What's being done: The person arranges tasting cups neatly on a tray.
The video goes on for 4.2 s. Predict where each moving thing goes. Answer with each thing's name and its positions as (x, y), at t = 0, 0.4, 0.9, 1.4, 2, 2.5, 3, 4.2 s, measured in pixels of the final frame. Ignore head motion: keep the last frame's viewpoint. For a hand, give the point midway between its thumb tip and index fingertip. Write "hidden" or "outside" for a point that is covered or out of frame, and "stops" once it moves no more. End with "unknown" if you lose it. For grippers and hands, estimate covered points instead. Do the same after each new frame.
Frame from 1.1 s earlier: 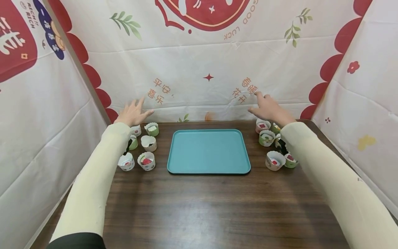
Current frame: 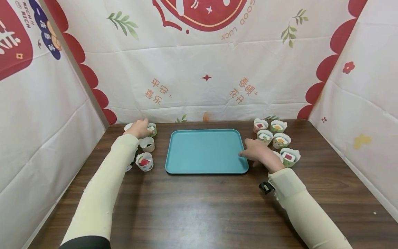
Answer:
green paper cup with pale sample: (152, 129) (152, 130) (153, 130) (151, 128) (159, 122) (174, 126) (181, 132) (180, 134)
left hand: (157, 128) (156, 131) (157, 130) (156, 127) (165, 121) (180, 126) (187, 130) (186, 132)

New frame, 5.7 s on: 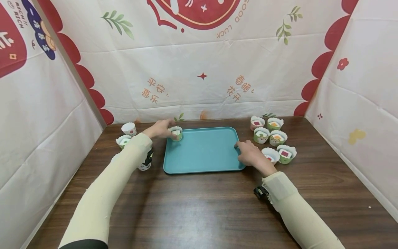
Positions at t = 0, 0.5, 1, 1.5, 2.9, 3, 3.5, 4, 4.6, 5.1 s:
white patterned paper cup: (129, 129) (129, 129) (129, 129) (131, 129) (134, 127) (134, 126) (134, 121) (139, 118) (155, 116) (170, 116)
left hand: (183, 130) (159, 116) (137, 125) (135, 126) (137, 126) (137, 124) (137, 119) (142, 115) (160, 113) (176, 113)

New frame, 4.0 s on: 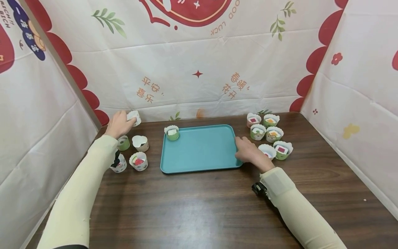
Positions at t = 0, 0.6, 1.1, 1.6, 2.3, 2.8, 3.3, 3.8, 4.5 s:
white patterned paper cup: (134, 118) (150, 115) (166, 115) (176, 118) (185, 124) (187, 128) stops
left hand: (137, 115) (156, 112) (172, 112) (183, 116) (192, 122) (194, 127) (193, 128) (190, 120) (159, 116)

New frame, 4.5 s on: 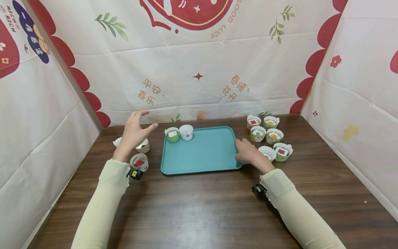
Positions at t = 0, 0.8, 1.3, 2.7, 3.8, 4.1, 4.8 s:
green paper cup with kiwi-print sample: (118, 142) (118, 142) (118, 142) (122, 145) (117, 142) (118, 135) (133, 130)
left hand: (159, 118) (133, 129) (130, 136) (127, 141) (123, 140) (124, 133) (139, 129)

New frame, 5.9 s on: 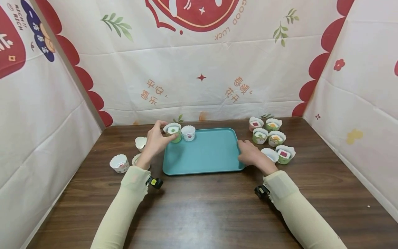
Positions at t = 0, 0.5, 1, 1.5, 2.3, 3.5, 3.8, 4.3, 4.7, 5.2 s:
green paper cup with kiwi-print sample: (173, 130) (188, 126) (198, 122) (203, 124) (204, 129) (202, 133) stops
left hand: (179, 129) (194, 122) (205, 121) (211, 122) (212, 124) (213, 122) (210, 119) (186, 113) (164, 120) (155, 130)

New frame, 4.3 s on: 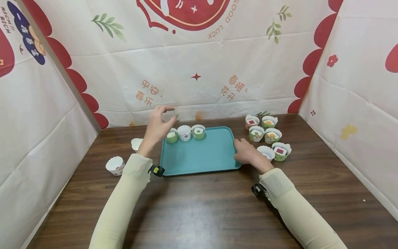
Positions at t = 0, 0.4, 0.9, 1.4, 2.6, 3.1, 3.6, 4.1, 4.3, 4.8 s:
beige paper cup with dark sample: (137, 145) (137, 145) (137, 145) (137, 145) (139, 147) (138, 146) (136, 143) (136, 137) (136, 135) (142, 132)
left hand: (181, 113) (158, 120) (150, 131) (149, 138) (148, 143) (145, 140) (145, 138) (144, 132) (144, 131) (152, 127)

